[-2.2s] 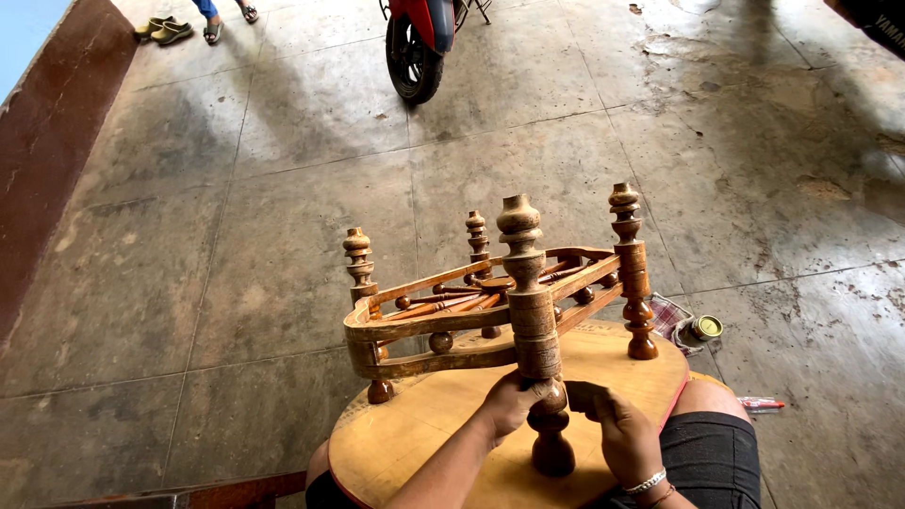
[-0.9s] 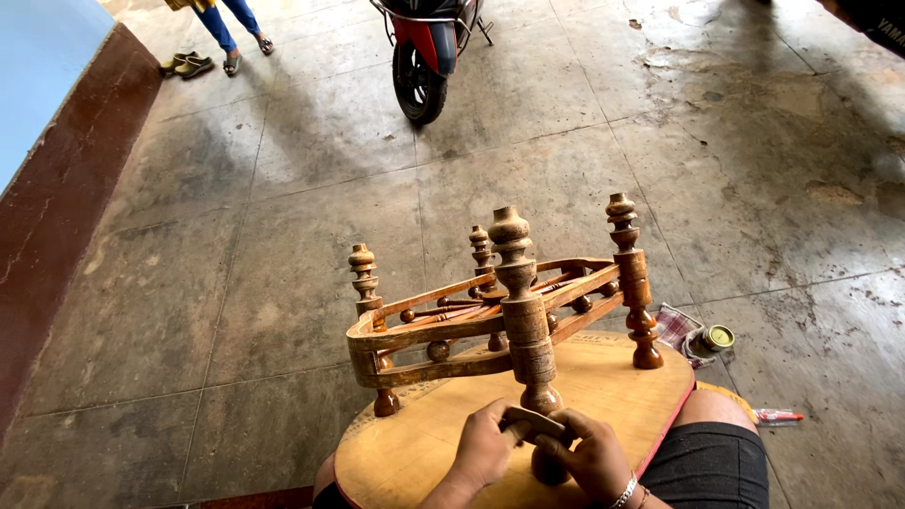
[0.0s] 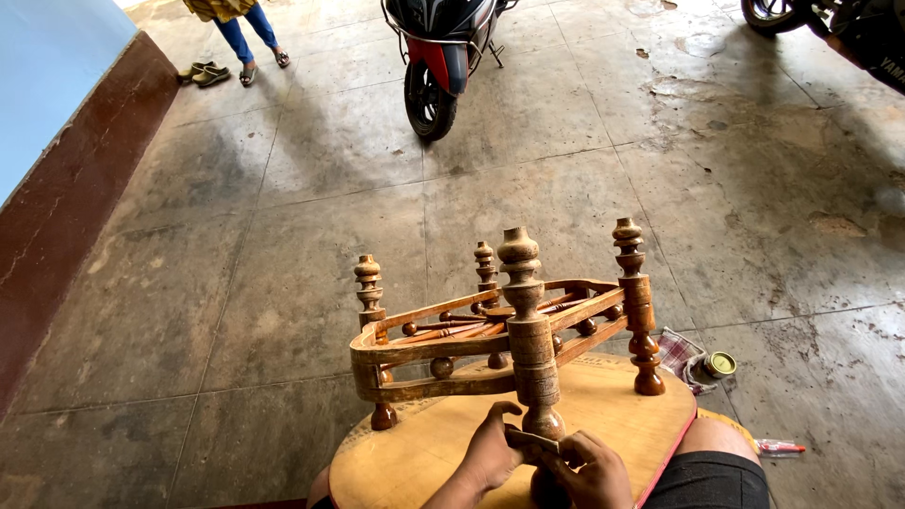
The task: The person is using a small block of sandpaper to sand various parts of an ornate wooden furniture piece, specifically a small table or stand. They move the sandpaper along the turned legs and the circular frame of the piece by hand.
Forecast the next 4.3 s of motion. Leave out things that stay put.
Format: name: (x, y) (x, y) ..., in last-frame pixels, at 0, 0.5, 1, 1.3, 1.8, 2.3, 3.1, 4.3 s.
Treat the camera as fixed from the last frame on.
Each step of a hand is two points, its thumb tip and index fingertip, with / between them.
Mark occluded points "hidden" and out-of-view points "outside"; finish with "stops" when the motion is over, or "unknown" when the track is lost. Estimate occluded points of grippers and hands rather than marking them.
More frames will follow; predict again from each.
left hand: (532, 457)/(518, 414) (522, 447)/(518, 439) (539, 447)/(514, 438) (527, 448)/(518, 439) (538, 455)/(517, 425) (541, 445)/(546, 423) (542, 451)/(550, 431) (555, 454)/(549, 422)
right hand: (547, 458)/(560, 450) (545, 455)/(559, 455) (550, 452)/(559, 443) (559, 458)/(561, 430) (557, 451)/(557, 449) (555, 448)/(558, 445) (549, 448)/(553, 439) (553, 457)/(560, 444)

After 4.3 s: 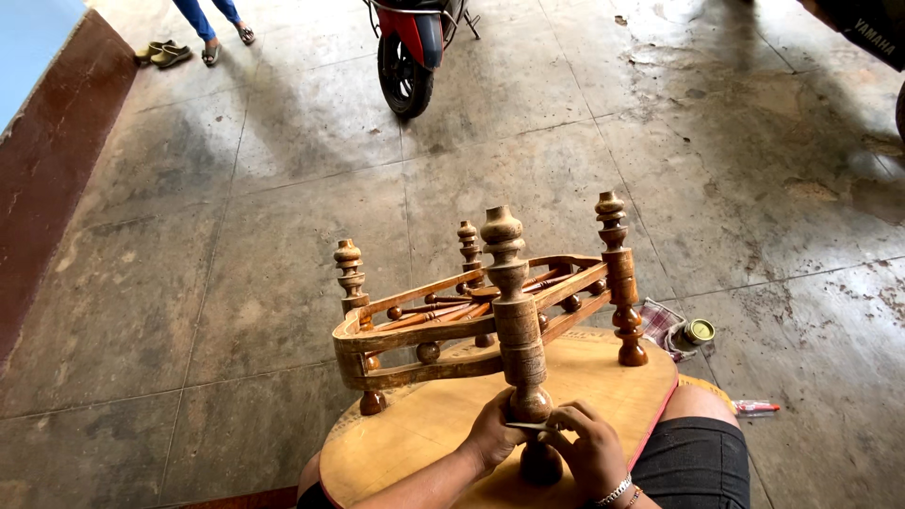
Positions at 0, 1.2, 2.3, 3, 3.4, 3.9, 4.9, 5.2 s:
folded piece of sandpaper: (527, 426) (544, 423) (524, 426) (520, 428) (548, 426) (540, 423) (532, 426) (540, 424)
left hand: (547, 430)/(540, 400) (559, 423)/(540, 397) (535, 428)/(533, 401) (527, 430)/(533, 403) (558, 430)/(540, 402) (549, 426)/(533, 403) (535, 427)/(525, 393) (555, 424)/(529, 393)
right hand: (545, 434)/(552, 420) (564, 412)/(565, 409) (540, 431)/(554, 428) (534, 439)/(546, 433) (559, 411)/(562, 413) (554, 411)/(557, 408) (549, 423)/(557, 420) (553, 409)/(562, 408)

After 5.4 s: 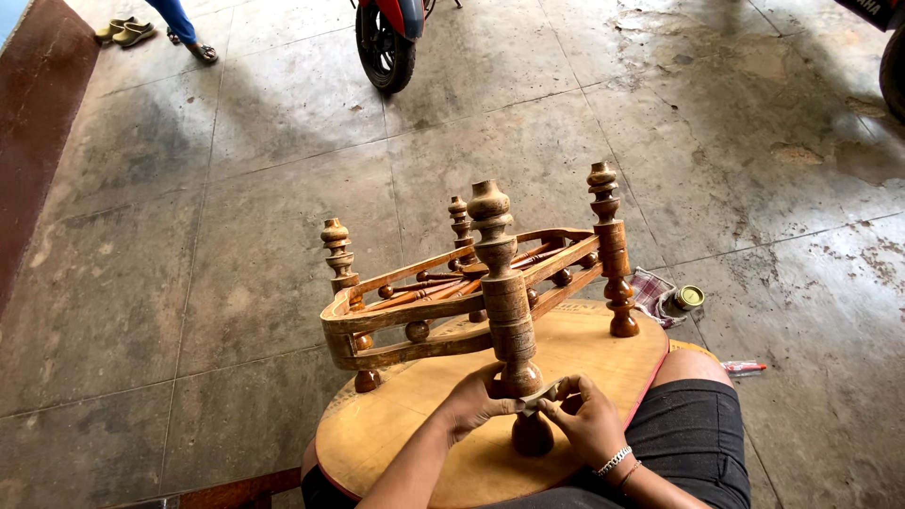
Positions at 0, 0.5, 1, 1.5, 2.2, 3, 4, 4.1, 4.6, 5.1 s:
folded piece of sandpaper: (532, 403) (544, 384) (548, 395) (537, 394) (550, 389) (541, 389) (552, 389) (548, 391) (550, 389) (544, 395)
left hand: (529, 412)/(522, 368) (512, 379)/(516, 366) (483, 358)/(516, 352) (484, 360)/(516, 367) (491, 364)/(533, 374) (486, 360)/(529, 371) (493, 362)/(536, 369) stops
right hand: (541, 403)/(558, 396) (547, 378)/(529, 393) (559, 394)/(545, 397) (540, 362)/(521, 382) (548, 394)/(539, 394) (536, 381)/(528, 396) (563, 396)/(556, 400) (555, 392)/(542, 392) (562, 397)/(554, 400) (553, 380)/(534, 387)

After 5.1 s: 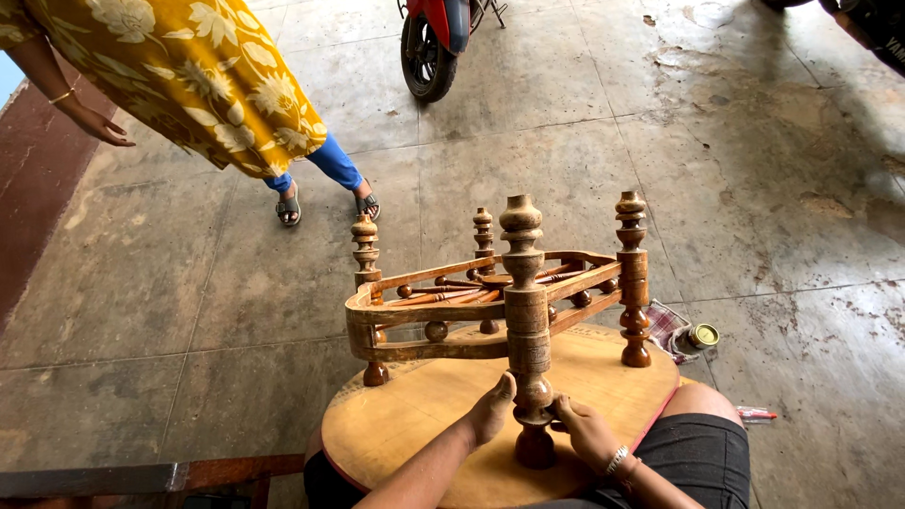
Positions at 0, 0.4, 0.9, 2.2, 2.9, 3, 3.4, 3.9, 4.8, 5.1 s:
folded piece of sandpaper: (552, 411) (552, 412) (553, 413) (546, 421) (523, 420) (522, 423) (522, 419) (526, 419) (535, 416) (531, 414)
left hand: (506, 373)/(544, 383) (511, 375)/(537, 374) (491, 364)/(525, 378) (488, 364)/(536, 383) (485, 367)/(538, 382) (481, 366)/(537, 381) (482, 364)/(537, 380) (484, 363)/(537, 376) (495, 356)/(548, 378) (494, 362)/(550, 371)
right hand: (560, 398)/(540, 404) (541, 388)/(524, 397) (561, 387)/(537, 404) (573, 435)/(548, 422) (538, 434)/(526, 426) (541, 437)/(529, 428) (531, 437)/(538, 437) (546, 437)/(541, 430) (548, 435)/(553, 436) (548, 433)/(544, 427)

